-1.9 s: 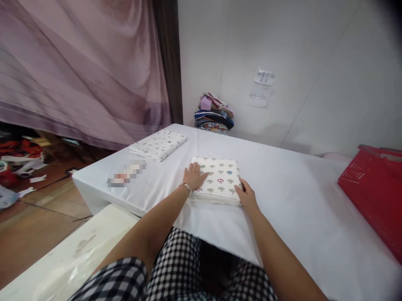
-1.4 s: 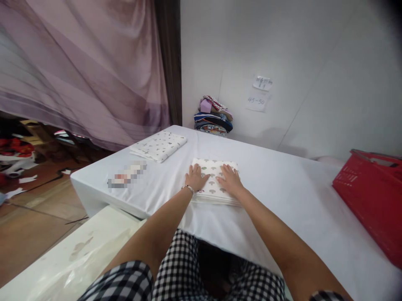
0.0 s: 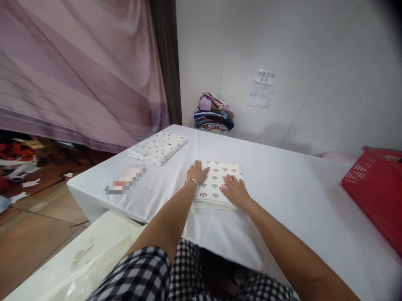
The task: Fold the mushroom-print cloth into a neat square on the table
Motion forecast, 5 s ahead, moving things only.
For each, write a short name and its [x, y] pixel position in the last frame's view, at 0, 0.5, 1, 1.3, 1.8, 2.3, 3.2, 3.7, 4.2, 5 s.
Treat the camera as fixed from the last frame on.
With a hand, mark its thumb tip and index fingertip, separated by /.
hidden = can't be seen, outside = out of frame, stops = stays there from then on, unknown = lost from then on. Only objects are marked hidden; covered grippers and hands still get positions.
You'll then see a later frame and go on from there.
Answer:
folded mushroom-print cloth: [218, 183] [217, 183] [217, 184] [216, 183] [218, 185] [217, 184] [215, 183] [216, 182] [233, 184] [241, 194]
left hand: [208, 168]/[201, 162] [209, 180]/[205, 170] [204, 186]/[204, 177] [195, 189]/[197, 181] [195, 211]/[200, 193] [201, 211]/[206, 195] [214, 200]/[222, 186] [211, 201]/[219, 185] [204, 191]/[206, 173] [219, 181]/[213, 177]
right hand: [222, 186]/[223, 178] [224, 189]/[226, 180] [227, 192]/[228, 182] [236, 197]/[236, 187] [248, 216]/[244, 196] [252, 208]/[239, 196] [251, 207]/[242, 195] [245, 202]/[237, 191] [263, 190]/[262, 178] [244, 157]/[246, 145]

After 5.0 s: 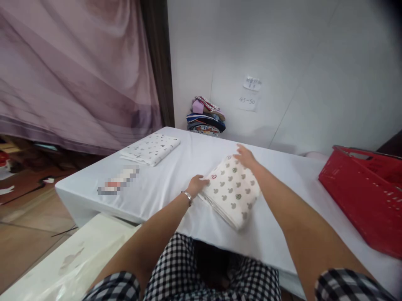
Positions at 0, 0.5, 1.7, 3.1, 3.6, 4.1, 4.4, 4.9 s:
left hand: [211, 178]/[205, 175] [205, 181]/[204, 180] [204, 180]/[203, 179] [206, 186]/[205, 183] [217, 197]/[219, 193] [217, 194]/[219, 195] stops
right hand: [234, 156]/[235, 145] [219, 178]/[218, 173] [243, 218]/[241, 207] [250, 193]/[252, 187] [247, 202]/[244, 196] [246, 202]/[241, 197] [245, 201]/[241, 197] [244, 199]/[241, 198]

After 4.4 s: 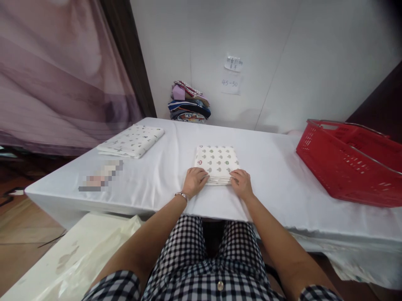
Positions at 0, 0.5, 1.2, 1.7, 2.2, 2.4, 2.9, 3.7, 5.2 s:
left hand: [208, 176]/[209, 176] [207, 174]/[208, 178] [206, 173]/[207, 176] [208, 176]/[208, 176] [210, 177]/[210, 176] [210, 176]/[210, 177] [209, 176]/[210, 177] [219, 179]/[221, 179] [222, 177]/[222, 179]

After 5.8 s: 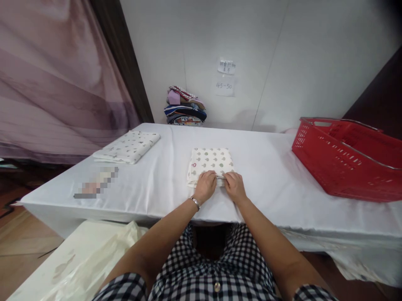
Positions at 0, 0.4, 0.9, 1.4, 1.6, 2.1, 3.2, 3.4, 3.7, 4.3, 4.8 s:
left hand: [215, 179]/[218, 178] [215, 181]/[217, 182] [215, 183]/[218, 181] [213, 184]/[214, 184] [213, 183]/[214, 184] [213, 183]/[215, 182] [211, 186]/[214, 185] [212, 187]/[215, 184] [211, 187]/[214, 184] [216, 190]/[215, 185] [216, 188]/[215, 185]
right hand: [226, 180]/[221, 176] [228, 180]/[223, 178] [228, 184]/[223, 180] [227, 183]/[223, 179] [227, 181]/[223, 179] [227, 180]/[224, 180] [226, 187]/[223, 185] stops

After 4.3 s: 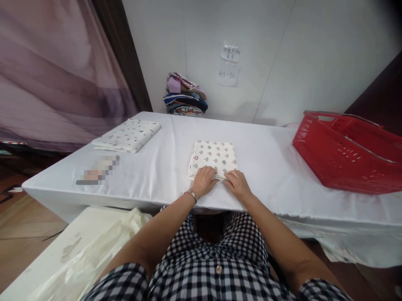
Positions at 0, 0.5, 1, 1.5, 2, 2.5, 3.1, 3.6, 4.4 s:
left hand: [217, 180]/[217, 175] [217, 178]/[216, 175] [202, 177]/[205, 173] [201, 173]/[205, 175] [199, 174]/[204, 175] [210, 180]/[214, 173] [210, 182]/[216, 175] [195, 172]/[197, 171] [193, 169]/[189, 175]
right hand: [225, 180]/[223, 177] [226, 178]/[224, 177] [225, 179]/[222, 176] [225, 178]/[223, 177] [225, 178]/[223, 176] [225, 178]/[223, 177] [216, 181]/[214, 170] [215, 186]/[213, 173] [216, 186]/[211, 175]

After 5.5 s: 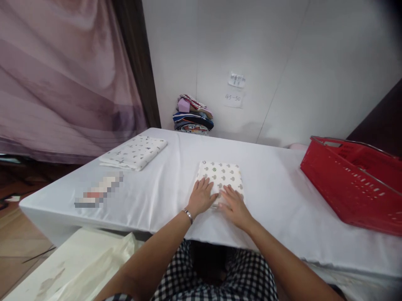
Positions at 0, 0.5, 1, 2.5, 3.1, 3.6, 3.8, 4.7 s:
folded mushroom-print cloth: [219, 183] [219, 184] [221, 186] [219, 184] [217, 184] [224, 169] [232, 170] [222, 179]
left hand: [216, 194]/[214, 184] [216, 191]/[213, 183] [213, 188]/[209, 178] [226, 206]/[224, 188] [219, 201]/[222, 184] [222, 166]/[225, 156] [228, 154]/[227, 146] [208, 170]/[204, 173]
right hand: [222, 203]/[219, 190] [226, 189]/[230, 181] [225, 174]/[230, 167] [242, 199]/[241, 195] [237, 188]/[242, 182] [244, 196]/[250, 188] [252, 193]/[251, 183] [242, 179]/[247, 175]

